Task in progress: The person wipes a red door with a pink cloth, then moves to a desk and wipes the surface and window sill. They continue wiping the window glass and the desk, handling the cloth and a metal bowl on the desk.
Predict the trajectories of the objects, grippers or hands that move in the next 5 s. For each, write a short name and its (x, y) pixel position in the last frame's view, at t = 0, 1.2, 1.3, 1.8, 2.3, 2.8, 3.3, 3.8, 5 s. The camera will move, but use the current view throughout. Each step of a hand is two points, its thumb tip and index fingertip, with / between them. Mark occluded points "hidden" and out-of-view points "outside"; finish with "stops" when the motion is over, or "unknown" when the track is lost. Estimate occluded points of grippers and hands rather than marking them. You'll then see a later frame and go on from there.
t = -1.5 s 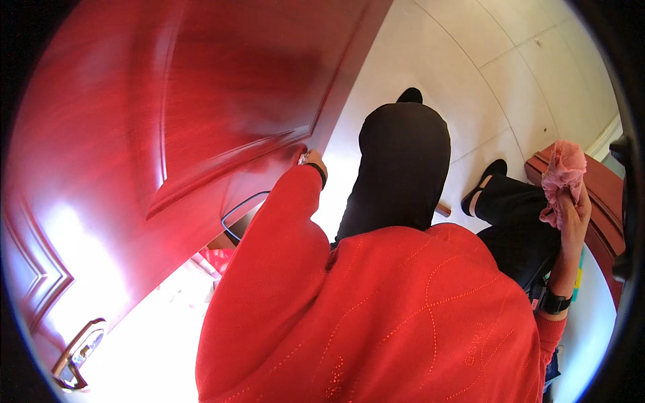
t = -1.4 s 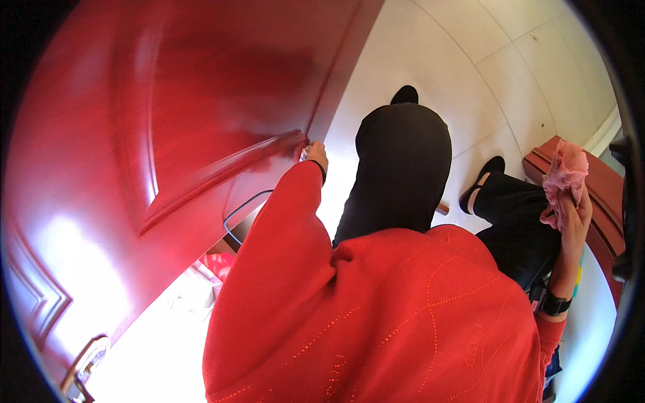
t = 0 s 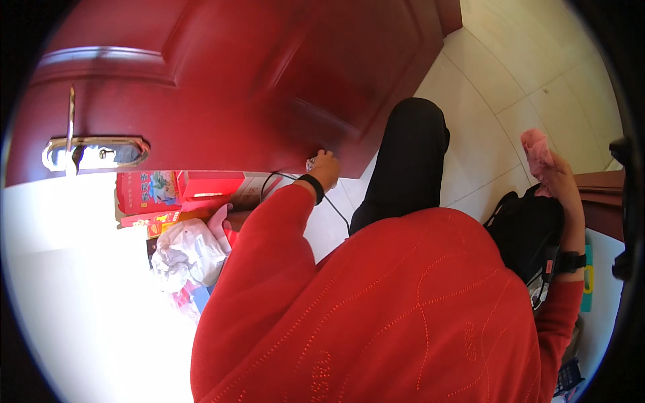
pink cloth with black-and-white trim: (313, 161) (334, 151) (321, 133) (225, 114) (137, 110) (296, 80) outside (346, 36) (382, 11)
left hand: (331, 179)/(330, 173) (330, 155)/(343, 144) (315, 144)/(324, 128) (225, 136)/(215, 119) (147, 137)/(123, 115) (295, 97)/(300, 79) (154, 14)/outside (347, 45)/(348, 36) (391, 15)/(385, 9)
right hand: (547, 171)/(537, 154) (549, 166)/(540, 157) (547, 165)/(539, 156) (547, 162)/(539, 153) (545, 165)/(535, 156) (543, 172)/(535, 160) (544, 174)/(535, 162) (543, 181)/(537, 170) (542, 190)/(538, 179)

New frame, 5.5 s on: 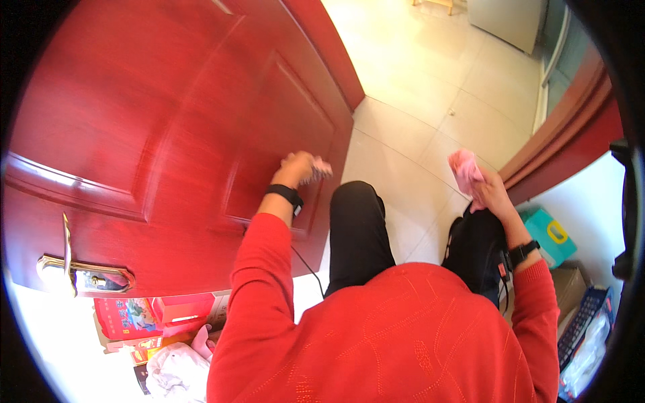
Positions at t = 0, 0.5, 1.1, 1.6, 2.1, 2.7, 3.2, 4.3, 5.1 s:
pink cloth with black-and-white trim: (316, 167) (231, 190) (228, 255) (387, 212) (398, 219) (373, 173) (361, 163) (369, 156) (406, 148)
plain pink cloth: (465, 172) (476, 161) (475, 158) (467, 164) (406, 174) (367, 139) (350, 144) (372, 136) (407, 131)
left hand: (312, 166)/(311, 167) (229, 198)/(211, 176) (221, 256)/(218, 234) (386, 207)/(382, 165) (417, 205)/(425, 189) (371, 143)/(380, 142) (355, 136)/(369, 132) (363, 136)/(381, 127) (394, 128)/(411, 128)
right hand: (475, 183)/(466, 177) (478, 162)/(473, 154) (477, 163)/(471, 154) (468, 169)/(458, 154) (417, 195)/(397, 180) (468, 182)/(470, 179) (475, 188)/(477, 190) (492, 204)/(494, 205) (502, 222)/(505, 223)

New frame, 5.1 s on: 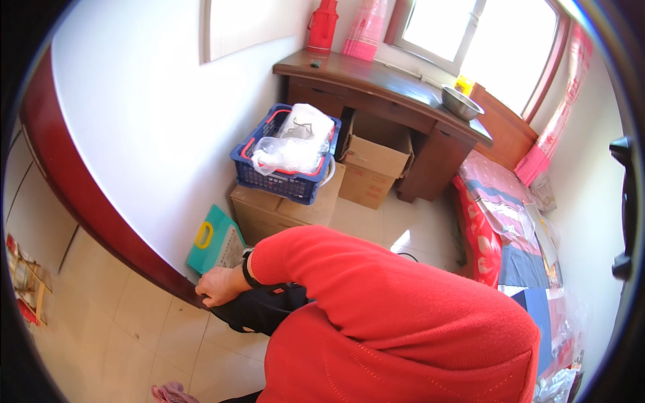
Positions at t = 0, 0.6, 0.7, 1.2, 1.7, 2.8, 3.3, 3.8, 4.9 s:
pink cloth with black-and-white trim: (176, 394) (173, 387) (173, 387) (183, 402) outside outside outside (220, 400) (84, 382)
plain pink cloth: (161, 393) (157, 386) (158, 386) (162, 396) outside outside (189, 401) (204, 398) (69, 363)
left hand: outside/(157, 388) (155, 390)/(160, 381) (157, 396)/(158, 385) (159, 395)/(156, 387) (152, 402)/(144, 389) outside/(173, 393) outside/(182, 389) (196, 397)/(195, 386) (62, 365)/(64, 352)
right hand: (207, 302)/(207, 295) (209, 297)/(209, 290) (209, 298)/(209, 290) (208, 302)/(207, 297) (202, 288)/(199, 287) (221, 293)/(210, 297) (226, 298)/(222, 299) (238, 303)/(234, 306) (130, 64)/(132, 70)

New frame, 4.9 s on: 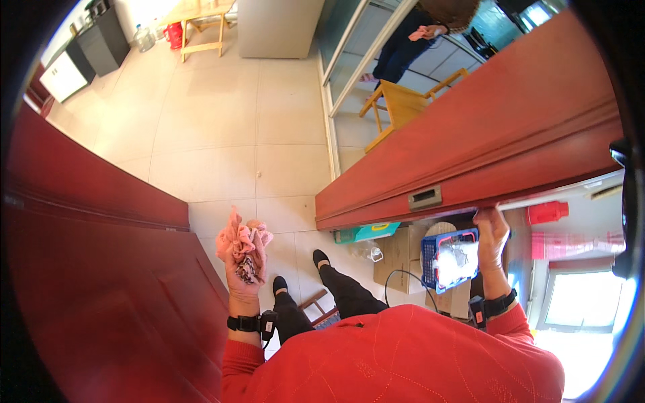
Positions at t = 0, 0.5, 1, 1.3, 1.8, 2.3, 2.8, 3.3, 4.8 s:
pink cloth with black-and-white trim: (249, 266) (229, 251) (316, 280) (352, 291) (428, 298) (447, 289) (463, 290) (477, 323) (496, 361)
plain pink cloth: (241, 238) (230, 218) (326, 250) (369, 258) (443, 266) (455, 260) (462, 257) (499, 303) (450, 312)
left hand: (236, 239)/(236, 217) (225, 220)/(234, 191) (327, 249)/(342, 238) (370, 257)/(375, 246) (448, 273)/(446, 257) (460, 251)/(459, 255) (459, 252)/(467, 253) (510, 298)/(506, 288) (460, 309)/(460, 299)
right hand: (482, 214)/(478, 215) (485, 199)/(487, 191) (474, 236)/(476, 224) (465, 339)/(466, 334) (407, 386)/(405, 386) (463, 308)/(454, 301) (485, 290)/(466, 273) (489, 321)/(481, 295) (504, 356)/(502, 352)

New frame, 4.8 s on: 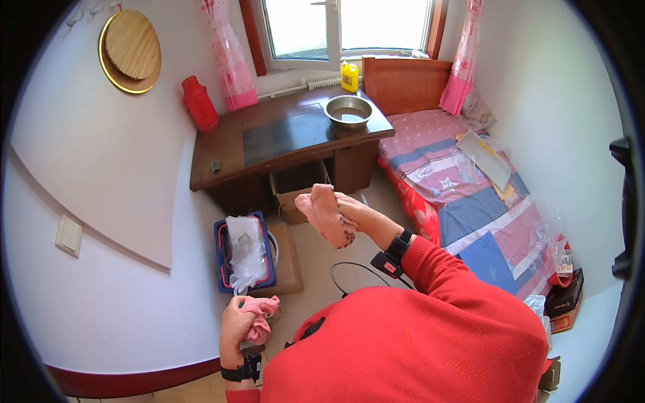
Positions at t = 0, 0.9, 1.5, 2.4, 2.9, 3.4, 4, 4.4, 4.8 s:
pink cloth with black-and-white trim: (326, 215) (272, 249) (263, 275) (241, 286) (244, 287) (241, 284) (247, 277) (260, 258) (256, 255)
plain pink cloth: (260, 316) (274, 310) (277, 315) (238, 341) (241, 345) (234, 345) (238, 335) (249, 322) (252, 324)
left hand: (254, 311)/(250, 301) (256, 288)/(267, 287) (270, 285)/(258, 271) (207, 310)/(200, 296) (196, 323)/(199, 309) (201, 324)/(203, 316) (215, 319)/(215, 314) (226, 308)/(220, 302) (232, 306)/(229, 302)
right hand: (319, 202)/(314, 208) (261, 234)/(252, 235) (254, 270)/(242, 266) (268, 241)/(253, 237) (268, 227)/(264, 231) (264, 221)/(259, 226) (265, 211)/(261, 217) (255, 189)/(251, 196) (239, 194)/(237, 201)

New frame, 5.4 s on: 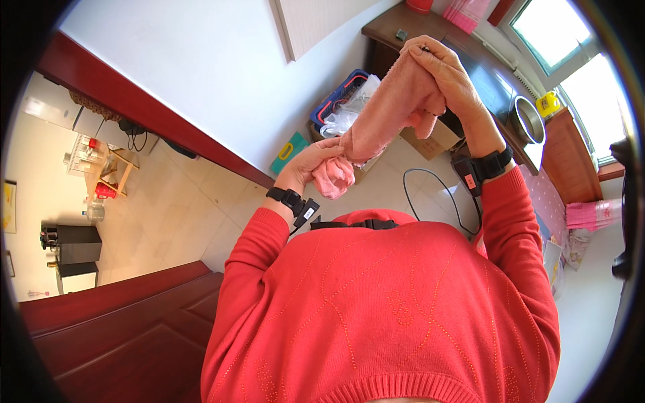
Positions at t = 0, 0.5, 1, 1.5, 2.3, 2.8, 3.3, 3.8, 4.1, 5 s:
pink cloth with black-and-white trim: (395, 103) (400, 105) (401, 100) (401, 107) (418, 113) (439, 112) (491, 113) (425, 57) (458, 56) (498, 78)
plain pink cloth: (334, 176) (336, 166) (344, 179) (346, 186) (345, 147) (336, 144) (243, 230) (347, 369) (326, 368) (315, 283)
red wooden door: (126, 343) (126, 343) (126, 343) (126, 343) (126, 343) (126, 343) (126, 343) (126, 343) (191, 349) (164, 353)
left hand: (344, 143)/(353, 143) (338, 131)/(349, 142) (356, 151)/(364, 156) (367, 158)/(376, 166) (350, 117)/(353, 117) (345, 119)/(343, 118) (237, 204)/(237, 199) (330, 357)/(334, 358) (310, 369)/(308, 369) (290, 273)/(278, 285)
right hand: (414, 49)/(403, 52) (429, 52)/(420, 50) (430, 45)/(419, 38) (409, 50)/(399, 43) (478, 74)/(471, 71) (506, 79)/(496, 74) (504, 74)/(497, 59) (472, 27)/(463, 12) (472, 23)/(463, 8) (516, 56)/(511, 36)

